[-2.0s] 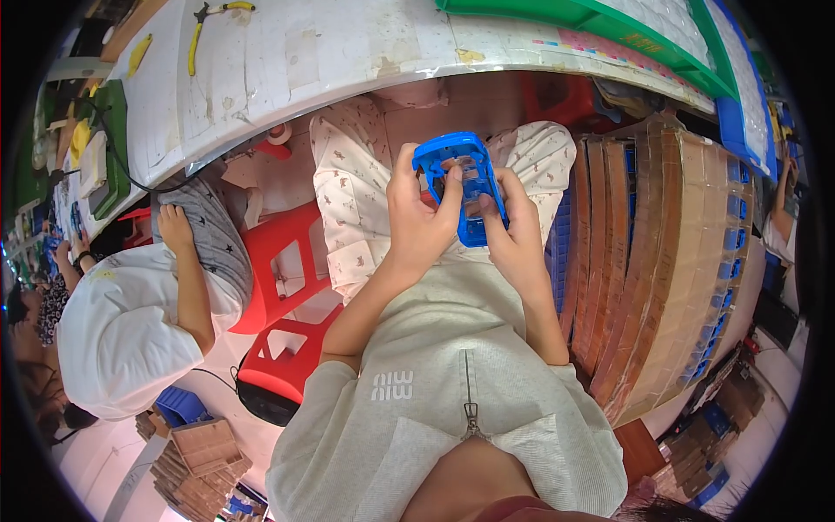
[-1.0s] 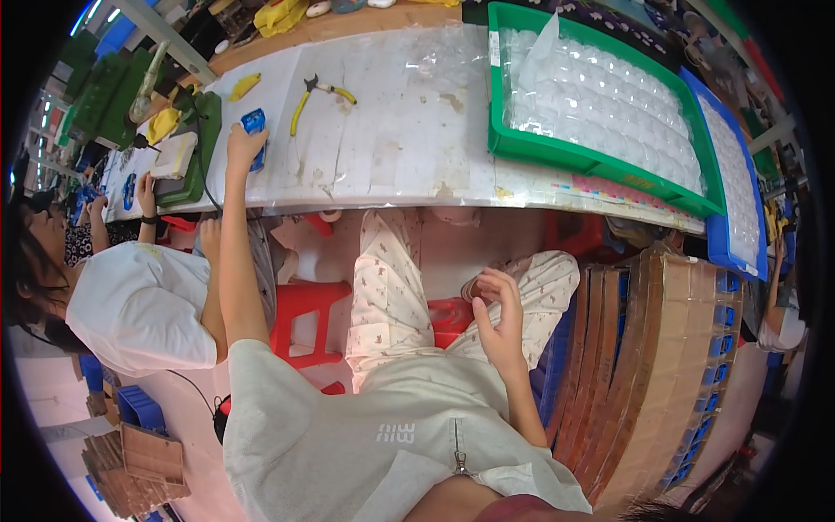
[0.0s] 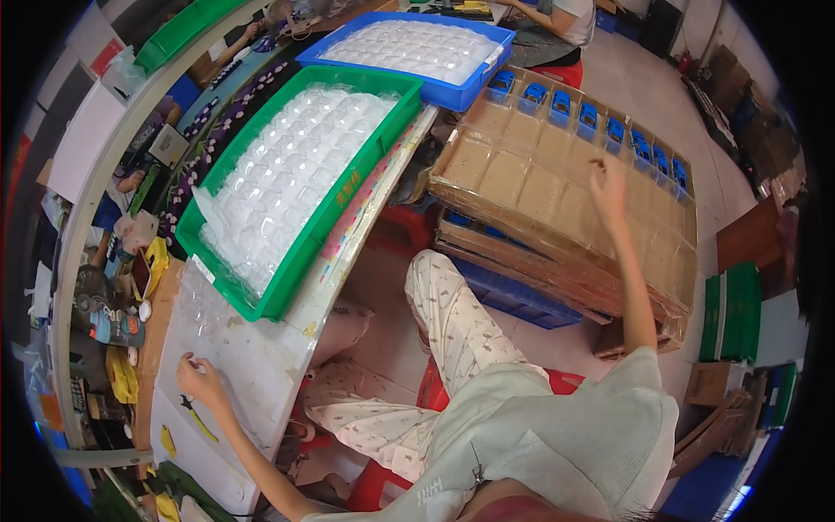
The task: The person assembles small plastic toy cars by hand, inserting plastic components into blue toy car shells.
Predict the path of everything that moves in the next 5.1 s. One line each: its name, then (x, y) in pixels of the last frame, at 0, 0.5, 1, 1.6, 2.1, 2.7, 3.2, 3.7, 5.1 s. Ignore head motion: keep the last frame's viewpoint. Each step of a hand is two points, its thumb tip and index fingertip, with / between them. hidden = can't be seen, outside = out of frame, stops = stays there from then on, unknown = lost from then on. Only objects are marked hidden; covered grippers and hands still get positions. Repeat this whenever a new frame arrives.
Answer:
blue toy car shell: (501, 85) (501, 85) (501, 85) (501, 85) (500, 119) (501, 102) (537, 146) (419, 335) (303, 356)
clear plastic window insert: hidden (250, 377) (255, 381) (249, 381) (272, 385) (356, 386) (379, 376) (371, 379) (295, 369)
cardboard divider tray: (568, 196) (568, 196) (567, 194) (574, 212) stops
left hand: (199, 364)/(193, 358) (255, 374)/(247, 366) (256, 378)/(245, 368) (257, 377)/(242, 371) (289, 386)/(272, 384) (363, 407)/(362, 402) (387, 401)/(384, 395) (399, 409)/(392, 406) (326, 381)/(320, 378)
right hand: (592, 169)/(591, 161) (561, 137)/(563, 113) (571, 139)/(565, 115) (589, 177)/(576, 145) (496, 130)/(499, 112) (491, 110)/(503, 99) (543, 143)/(521, 132) (412, 327)/(386, 324) (325, 379)/(312, 333)

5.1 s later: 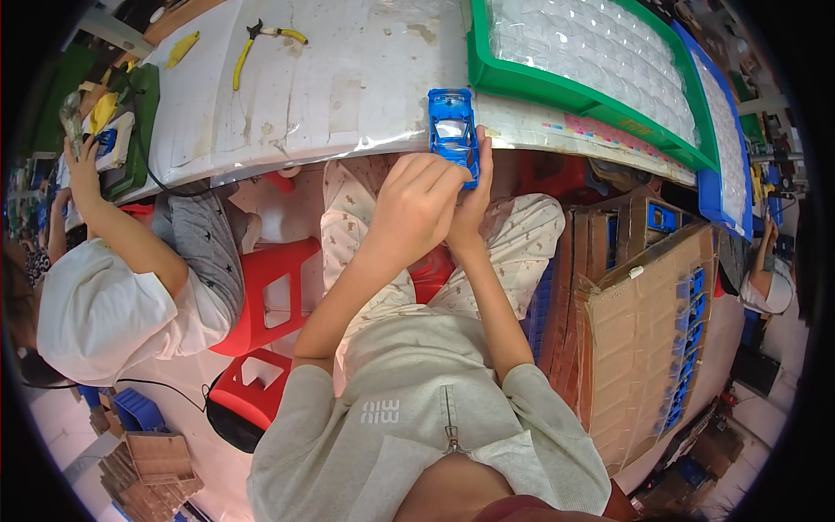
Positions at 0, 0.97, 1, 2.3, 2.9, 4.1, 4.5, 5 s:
blue toy car shell: (453, 136) (452, 136) (452, 136) (480, 211) (480, 212) (473, 205) (333, 141) (180, 105)
clear plastic window insert: (451, 138) (448, 138) (448, 138) (473, 203) (472, 204) (462, 196) hidden hidden
left hand: (456, 185)/(462, 178) (456, 168)/(452, 157) (457, 165)/(453, 152) (466, 190)/(459, 178) (466, 188)/(458, 173) (468, 218)/(442, 170) (361, 141)/(311, 119) (261, 38)/(232, 24)
right hand: (430, 173)/(490, 138) (426, 180)/(477, 142) (426, 180)/(476, 143) (483, 200)/(472, 186) (482, 197)/(472, 185) (472, 210)/(472, 196) (404, 255)/(430, 189) (522, 260)/(522, 235)

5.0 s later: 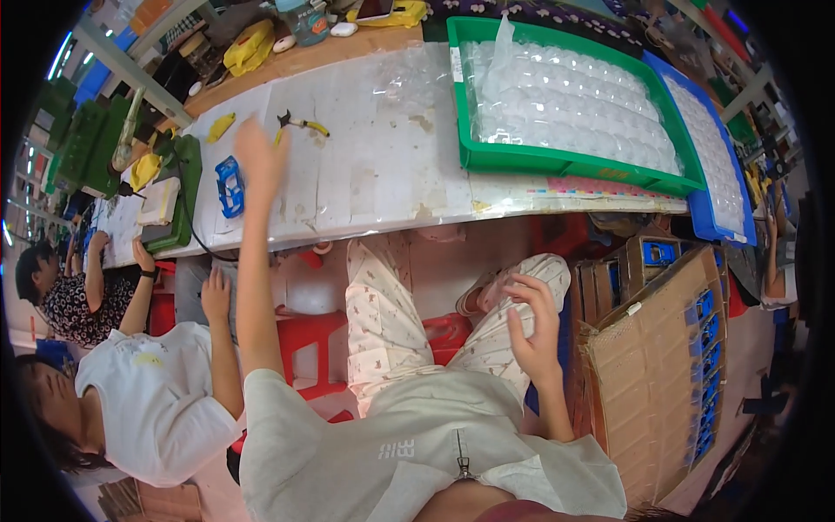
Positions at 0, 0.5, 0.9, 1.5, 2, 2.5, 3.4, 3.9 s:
blue toy car shell: (703, 304) (703, 304) (703, 304) (717, 295) (687, 337) (506, 333) (518, 305) (520, 306)
clear plastic window insert: hidden hidden hidden (336, 92) (387, 139) (417, 187) (455, 263) (455, 277)
left hand: (284, 131)/(259, 116) (412, 84)/(404, 72) (349, 84)/(351, 82) (341, 93)/(339, 81) (388, 136)/(386, 126) (432, 216)/(426, 195) (443, 292)/(447, 289) (441, 297)/(448, 292)
right hand: (512, 312)/(509, 290) (665, 323)/(671, 307) (695, 309)/(705, 304) (710, 288)/(722, 299) (689, 349)/(710, 341) (539, 339)/(509, 312) (553, 310)/(521, 292) (553, 311)/(521, 291)

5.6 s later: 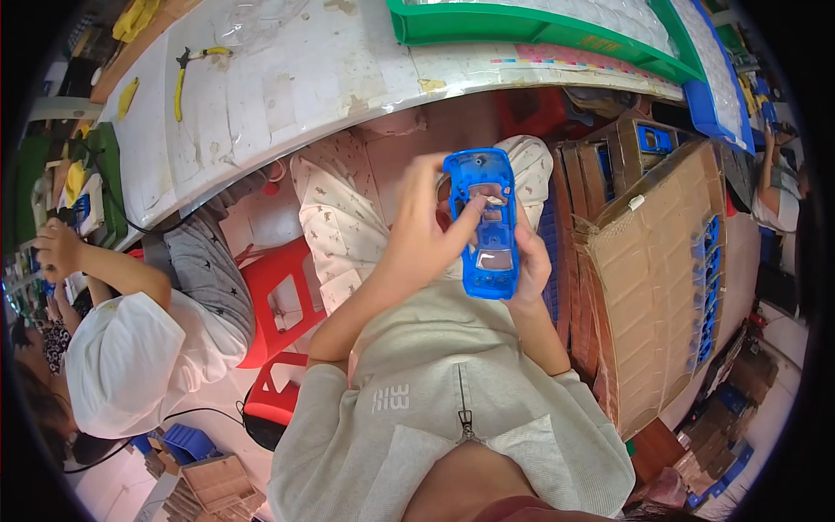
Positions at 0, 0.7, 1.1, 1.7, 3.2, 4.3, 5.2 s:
blue toy car shell: (484, 223) (473, 213) (472, 214) (477, 210) (395, 198) (148, 141) hidden
clear plastic window insert: (489, 224) (474, 208) (473, 209) (477, 204) hidden hidden hidden
left hand: (471, 190)/(459, 166) (468, 201)/(453, 188) (468, 198)/(456, 180) (470, 199)/(465, 187) (413, 194)/(365, 156) (318, 10)/outside outside
right hand: (518, 225)/(489, 184) (484, 203)/(487, 200) (485, 203)/(491, 202) (487, 202)/(491, 202) (435, 264)/(445, 203) (712, 243)/(716, 256) (718, 247)/(725, 261)

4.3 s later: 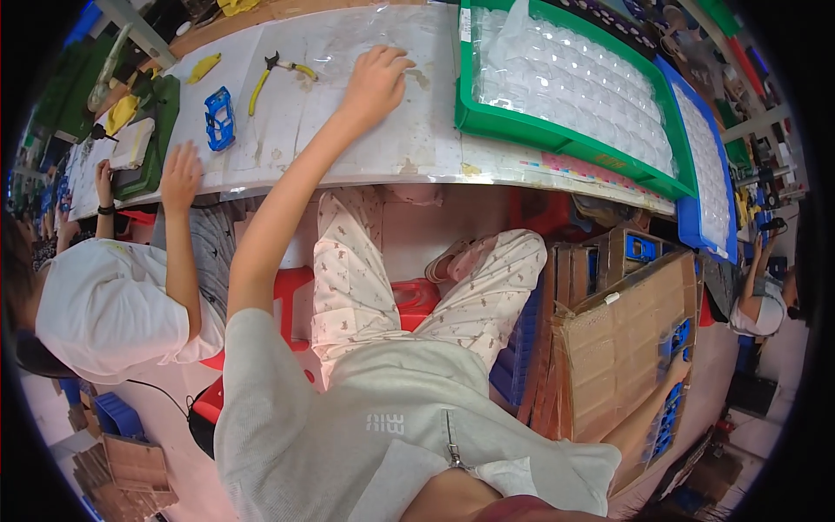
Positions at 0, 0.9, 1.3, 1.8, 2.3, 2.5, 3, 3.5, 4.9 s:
blue toy car shell: (682, 355) (687, 360) (691, 333) (532, 286) (523, 273) (526, 273) (526, 274) (529, 267) (598, 434)
clear plastic window insert: hidden (434, 13) (395, 115) (400, 129) (399, 156) (411, 173) (438, 216) hidden hidden
left hand: (399, 75)/(409, 62) (420, 36)/(428, 28) (367, 132)/(377, 125) (439, 172)/(424, 138) (426, 199)/(417, 160) (413, 202)/(411, 183) (423, 199)/(417, 191) (403, 282)/(403, 277) (452, 213)/(455, 209)
right hand: (681, 346)/(684, 358) (686, 349)/(691, 362) (704, 336)/(703, 329) (550, 253)/(502, 261) (541, 243)/(507, 252) (539, 242)/(505, 254) (543, 242)/(508, 250) (548, 239)/(510, 240) (602, 442)/(605, 411)

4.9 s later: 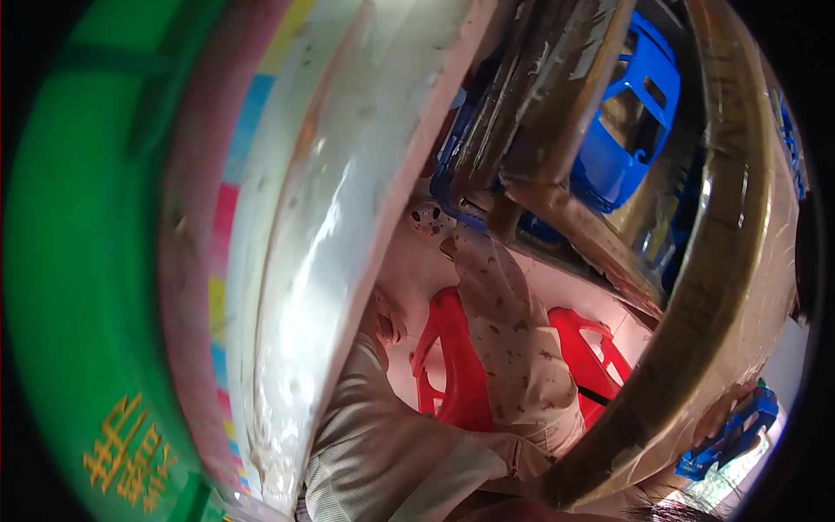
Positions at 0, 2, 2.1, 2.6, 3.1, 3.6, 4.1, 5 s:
blue toy car shell: (731, 433) outside outside outside outside outside outside outside
left hand: (368, 210)/(364, 201) outside outside outside outside outside outside outside
right hand: (734, 449)/(738, 378) outside outside outside outside (325, 520)/outside (325, 519)/outside outside/(314, 514)

